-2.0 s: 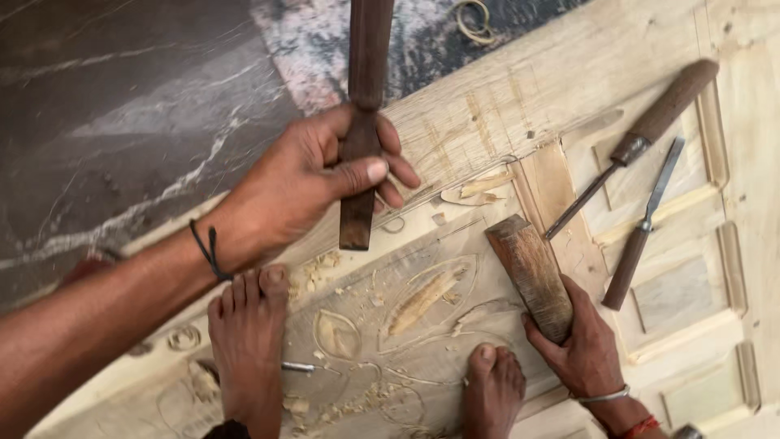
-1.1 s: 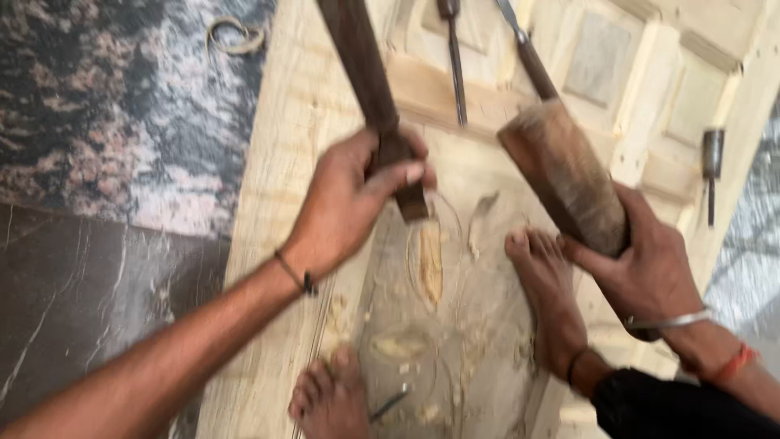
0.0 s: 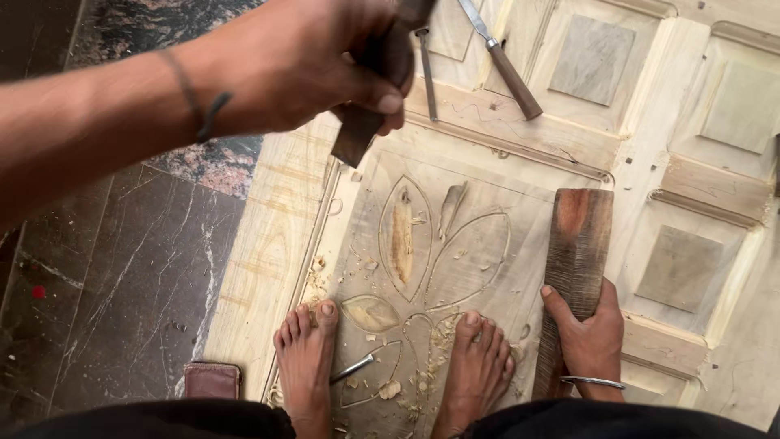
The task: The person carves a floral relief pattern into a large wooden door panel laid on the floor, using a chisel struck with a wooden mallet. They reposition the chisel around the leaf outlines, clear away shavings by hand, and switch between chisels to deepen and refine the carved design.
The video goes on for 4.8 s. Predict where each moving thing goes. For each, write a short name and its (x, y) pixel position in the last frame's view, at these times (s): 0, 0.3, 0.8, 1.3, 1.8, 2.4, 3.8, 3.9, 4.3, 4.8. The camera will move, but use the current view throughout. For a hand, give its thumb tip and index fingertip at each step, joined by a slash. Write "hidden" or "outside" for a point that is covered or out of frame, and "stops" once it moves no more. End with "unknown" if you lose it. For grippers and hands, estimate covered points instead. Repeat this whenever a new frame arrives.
wide flat chisel with dark wooden handle: (405, 24) (577, 55) (553, 176) (552, 171) (559, 189) (552, 184) (544, 174) (544, 175) (546, 180) (550, 214)
wooden block mallet: (573, 293) (565, 298) (574, 302) (575, 302) (723, 372) (714, 360) (713, 267) (719, 266) (719, 197) (711, 336)
left hand: (323, 307)/(330, 277) (325, 307)/(323, 291) (347, 326)/(341, 304) (365, 332)/(361, 316) (356, 345)/(371, 320) stops
right hand: (546, 288)/(572, 276) (537, 298)/(572, 281) (545, 305)/(589, 286) (544, 315)/(594, 290) (490, 356)/(506, 348) (495, 357)/(508, 362) (490, 351)/(514, 363) (491, 352)/(515, 363) (493, 355)/(517, 364) (493, 363)/(511, 362)

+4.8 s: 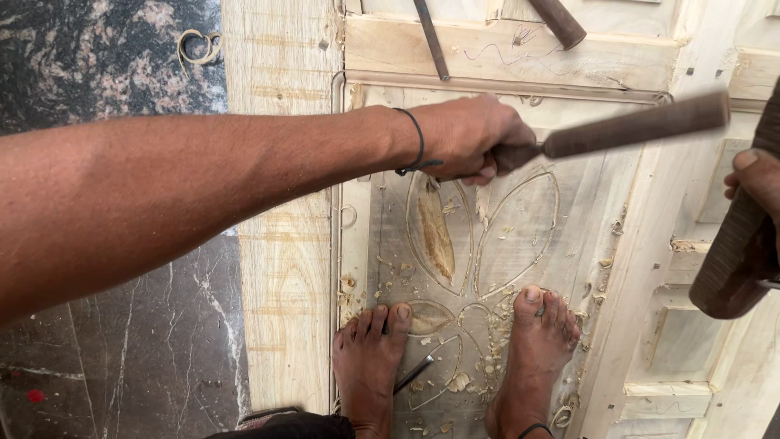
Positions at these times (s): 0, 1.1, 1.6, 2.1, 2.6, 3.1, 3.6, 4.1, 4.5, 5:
wide flat chisel with dark wooden handle: (573, 141) (592, 130) (587, 145) (583, 115) (582, 131) (586, 152) (578, 167) (595, 143) (593, 169) (592, 179)
wooden block mallet: (747, 226) (759, 286) (762, 133) (762, 235) (753, 229) (763, 323) (747, 206) (749, 253) (745, 329) (733, 322)
left hand: (391, 331)/(398, 307) (392, 336)/(400, 308) (397, 329)/(396, 311) (398, 324)/(390, 312) (402, 314)/(376, 311) (398, 321)/(388, 310) (400, 323)/(388, 314) (396, 329)/(390, 310) (399, 319)/(379, 314) (401, 325)/(387, 312)
right hand: (526, 300)/(542, 293) (533, 301)/(543, 305) (539, 315)/(552, 312) (718, 245)/(709, 246) (711, 258)/(704, 262) (697, 270)/(701, 257) (705, 271)/(699, 262) (700, 274)/(698, 265) (705, 284)/(704, 285) (702, 283)/(707, 286)

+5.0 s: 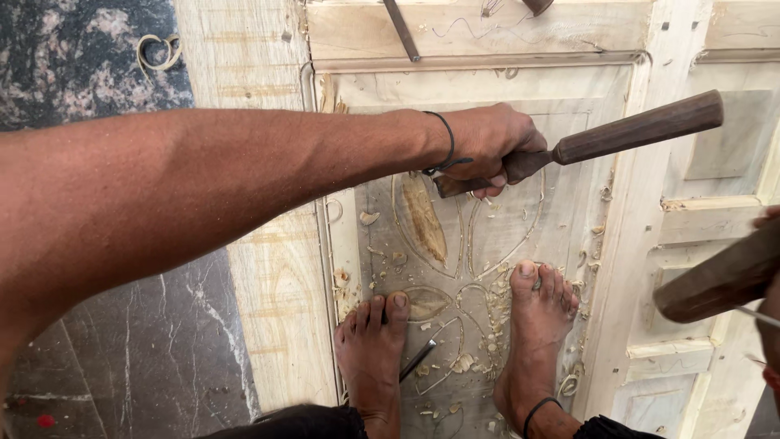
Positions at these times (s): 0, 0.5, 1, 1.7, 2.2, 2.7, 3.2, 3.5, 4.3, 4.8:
wide flat chisel with dark wooden handle: (578, 146) (561, 156) (569, 140) (571, 153) (573, 161) (561, 177) (570, 167) (574, 179) (552, 206) (571, 184)
wooden block mallet: (729, 274) (745, 182) (741, 215) (749, 216) (732, 284) (754, 196) (750, 232) (752, 286) (702, 225) (745, 243)
left hand: (402, 312)/(387, 301) (400, 308)/(388, 304) (398, 313)/(387, 299) (395, 309)/(379, 309) (491, 192)/(494, 188) (489, 200)/(488, 198) (496, 201)/(499, 198) (504, 206)/(503, 203) (490, 214)/(493, 211) (508, 213)/(505, 208)
right hand: (696, 239)/(701, 242) (692, 249)/(705, 253) (687, 246)/(726, 239) (696, 248)/(713, 261) (732, 226)/(742, 214) (696, 243)/(713, 235) (694, 259)/(750, 233) (734, 248)/(726, 249) (686, 275)/(730, 257) (686, 280)/(724, 272)

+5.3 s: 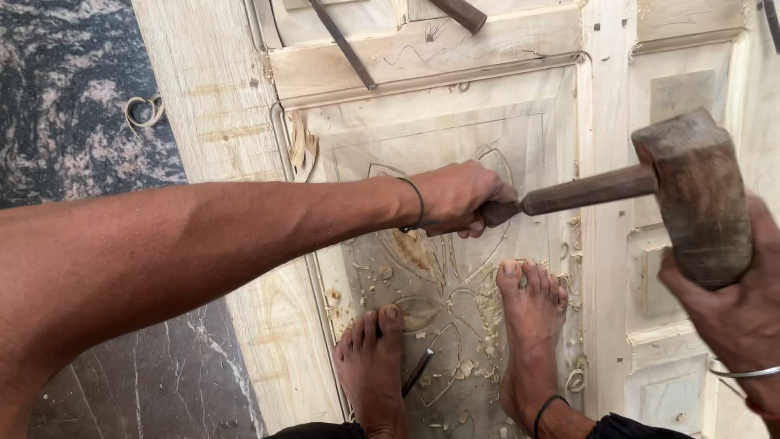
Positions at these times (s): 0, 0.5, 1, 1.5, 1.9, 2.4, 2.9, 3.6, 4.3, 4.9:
wide flat chisel with dark wooden handle: (540, 201) (536, 201) (556, 184) (545, 201) (548, 215) (530, 221) (547, 212) (549, 229) (536, 222) (548, 239)
wooden block mallet: (701, 201) (718, 275) (734, 274) (730, 258) (733, 299) (742, 237) (732, 251) (730, 325) (732, 269) (730, 314)
left hand: (494, 218)/(485, 219) (483, 224)/(476, 222) (483, 220)/(484, 215) (487, 229)/(479, 224) (488, 234)/(482, 234) (477, 240)/(469, 237) (491, 235)/(483, 231) (493, 245)/(486, 244) (486, 241)/(480, 242) (494, 251)/(488, 244)
right hand: (680, 257)/(706, 250) (682, 259)/(704, 239) (726, 251)/(704, 266) (698, 257)/(689, 271) (657, 278)/(715, 233) (702, 275)/(716, 262) (684, 280)/(698, 300) (683, 290)/(729, 264) (668, 289)/(748, 259) (700, 295)/(709, 310)

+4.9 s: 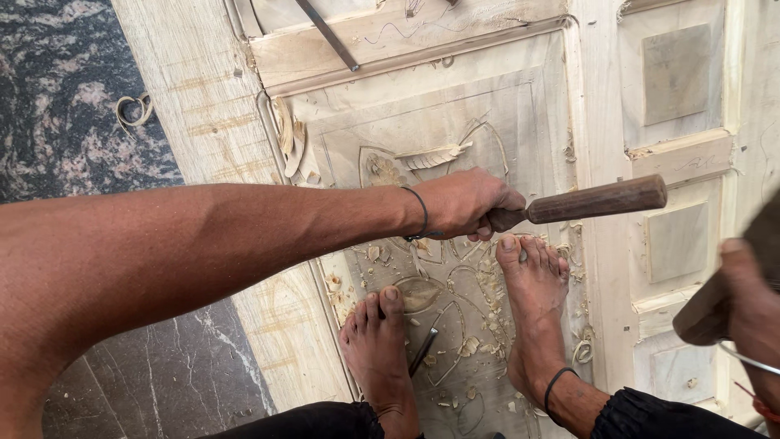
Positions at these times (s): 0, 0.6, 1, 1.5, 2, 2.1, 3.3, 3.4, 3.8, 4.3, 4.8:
wide flat chisel with dark wooden handle: (545, 210) (544, 216) (539, 215) (542, 210) (545, 220) (544, 219) (543, 219) (544, 222) (542, 218) (493, 181) (411, 39)
wooden block mallet: (737, 274) (705, 215) (741, 223) (728, 222) (699, 214) (755, 218) (737, 249) (739, 231) (698, 219) (665, 219) (596, 188)
left hand: (492, 226)/(484, 219) (494, 229)/(485, 231) (484, 231)/(481, 234) (491, 230)/(483, 226) (489, 239)/(488, 234) (488, 238)/(486, 233) (489, 241)/(489, 235) (490, 242)/(487, 237) (486, 237)/(484, 239) (449, 219)/(452, 224) (402, 109)/(399, 111)
right hand: (706, 257)/(717, 273) (673, 265)/(739, 216) (677, 265)/(705, 253) (680, 265)/(718, 268) (692, 268)/(726, 243) (675, 261)/(718, 229) (688, 276)/(703, 280) (686, 280)/(728, 261) (664, 273)/(735, 224) (633, 266)/(701, 199) (571, 203)/(611, 171)

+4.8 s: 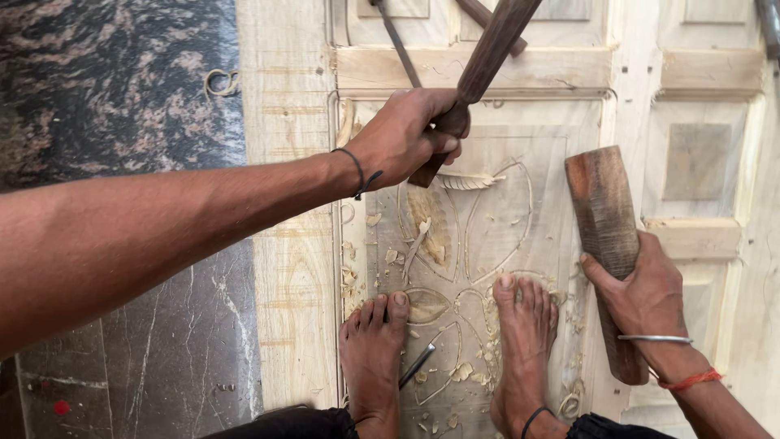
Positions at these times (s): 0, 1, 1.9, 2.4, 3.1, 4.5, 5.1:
wide flat chisel with dark wooden handle: (477, 80) (389, 61) (383, 63) (369, 71) (366, 79) (385, 64) (297, 22)
left hand: (454, 136)/(451, 137) (382, 122)/(375, 129) (377, 123)/(370, 128) (364, 130)/(356, 137) (367, 134)/(362, 147) (408, 112)/(406, 107) (341, 65)/(346, 61)
right hand: (582, 261)/(624, 240) (533, 204)/(530, 190) (436, 221)/(428, 183) (456, 283)/(451, 258) (467, 311)/(460, 294) (462, 316)/(457, 295) (465, 301)/(459, 285)

